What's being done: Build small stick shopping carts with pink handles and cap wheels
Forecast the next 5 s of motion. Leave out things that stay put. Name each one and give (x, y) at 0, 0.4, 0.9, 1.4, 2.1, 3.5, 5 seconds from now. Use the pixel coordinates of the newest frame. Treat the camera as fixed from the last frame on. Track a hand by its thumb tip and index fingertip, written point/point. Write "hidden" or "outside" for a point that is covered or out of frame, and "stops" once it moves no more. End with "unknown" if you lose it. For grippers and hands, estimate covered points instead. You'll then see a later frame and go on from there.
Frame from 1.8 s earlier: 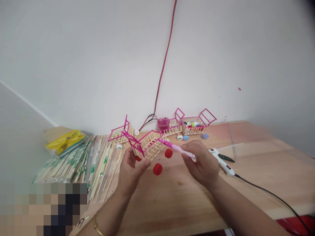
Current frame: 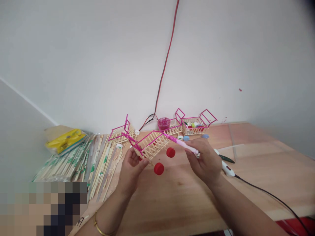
pink and white paint brush pen: (182, 144) (179, 147) (179, 148) (167, 162) (164, 163) (164, 163) (172, 156)
right hand: (186, 151)/(186, 144) (184, 154)/(183, 148) (183, 155)/(182, 149) (174, 167)/(172, 162) (173, 170)/(171, 165) (172, 170)/(170, 165) (177, 163)/(176, 157)

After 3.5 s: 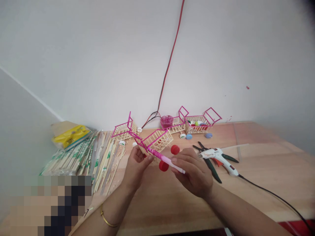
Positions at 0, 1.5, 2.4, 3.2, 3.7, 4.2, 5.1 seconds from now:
pink and white paint brush pen: (166, 160) (175, 154) (186, 139) (188, 140) (197, 138) (198, 139) (195, 143)
left hand: (153, 154)/(148, 145) (152, 155)/(146, 145) (151, 156)/(145, 144) (151, 156)/(144, 143) (157, 165)/(144, 144) (161, 167)/(149, 147) (157, 166)/(149, 150)
right hand: (174, 168)/(172, 162) (179, 161)/(178, 155) (191, 147)/(191, 140) (191, 147)/(192, 140) (203, 143)/(203, 137) (205, 141)/(203, 137) (201, 147)/(199, 143)

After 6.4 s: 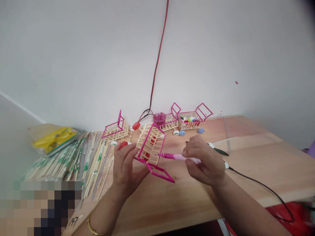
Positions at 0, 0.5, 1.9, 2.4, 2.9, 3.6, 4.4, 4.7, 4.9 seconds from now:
stick shopping cart with pink handle and red cap wheels: (150, 145) (150, 145) (148, 144) (152, 148) (153, 149) stops
pink and white paint brush pen: (181, 157) (183, 148) (179, 159) (190, 139) (195, 134) (195, 133) (194, 137) (193, 137) (196, 132)
left hand: (148, 162)/(140, 151) (150, 163)/(140, 151) (147, 162)/(137, 151) (150, 166)/(142, 155) stops
right hand: (186, 159)/(183, 158) (189, 150)/(187, 148) (187, 160)/(184, 158) (197, 139)/(195, 136) (203, 132)/(200, 131) (204, 131)/(200, 131) (202, 133)/(199, 133) (201, 132)/(198, 132) (205, 129)/(202, 130)

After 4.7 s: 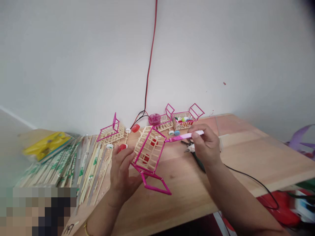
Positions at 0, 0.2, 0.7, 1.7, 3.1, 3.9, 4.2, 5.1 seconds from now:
stick shopping cart with pink handle and red cap wheels: (150, 150) (150, 150) (147, 147) (149, 148) (146, 145) stops
pink and white paint brush pen: (186, 136) (188, 131) (190, 132) (189, 130) (176, 143) (163, 163) (157, 168) (163, 160)
left hand: (147, 169)/(138, 155) (146, 169)/(137, 154) (143, 167)/(134, 146) (140, 163)/(141, 146) (141, 161)/(138, 145) (144, 161)/(138, 147) stops
right hand: (193, 131)/(190, 131) (197, 128)/(193, 129) (199, 129)/(194, 128) (198, 129)/(193, 129) (178, 149)/(179, 145) (165, 169)/(165, 169) (161, 173)/(160, 173) (166, 165)/(166, 163)

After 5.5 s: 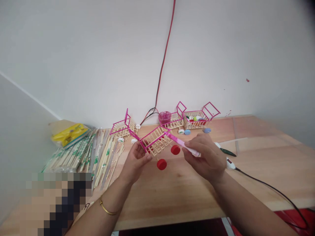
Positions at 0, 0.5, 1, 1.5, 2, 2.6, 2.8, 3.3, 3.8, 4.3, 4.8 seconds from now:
stick shopping cart with pink handle and red cap wheels: (156, 141) (160, 144) (160, 144) (154, 138) (154, 139) (160, 144) (162, 145) (163, 148) (164, 150) (163, 148) (161, 148)
pink and white paint brush pen: (183, 144) (176, 152) (181, 150) (179, 156) (190, 137) (193, 132) (193, 131) (189, 132) (187, 137) (184, 145) (197, 124)
left hand: (152, 156)/(147, 142) (154, 158)/(151, 143) (156, 159)/(152, 142) (154, 158)/(144, 138) (155, 158)/(143, 138) (159, 163)/(150, 142) (157, 163)/(149, 141) (157, 164)/(152, 143) (159, 164)/(155, 146) (159, 164)/(155, 145) (156, 161)/(153, 140)
right hand: (183, 149)/(184, 146) (180, 158)/(180, 154) (184, 156)/(186, 152) (181, 159)/(180, 157) (192, 142)/(191, 138) (197, 132)/(195, 131) (197, 131)/(195, 129) (192, 131)/(190, 130) (188, 138)/(184, 137) (187, 146)/(184, 144) (202, 125)/(196, 121)

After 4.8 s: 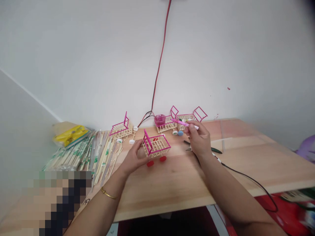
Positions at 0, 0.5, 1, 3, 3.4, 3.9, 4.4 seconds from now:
stick shopping cart with pink handle and red cap wheels: (157, 146) (152, 142) hidden (146, 137) (150, 137) (148, 134) (144, 127)
left hand: (152, 158)/(149, 140) (138, 143)/(131, 137) unknown
right hand: (190, 125)/(186, 122) (185, 132)/(185, 122) (187, 137)/(187, 126) stops

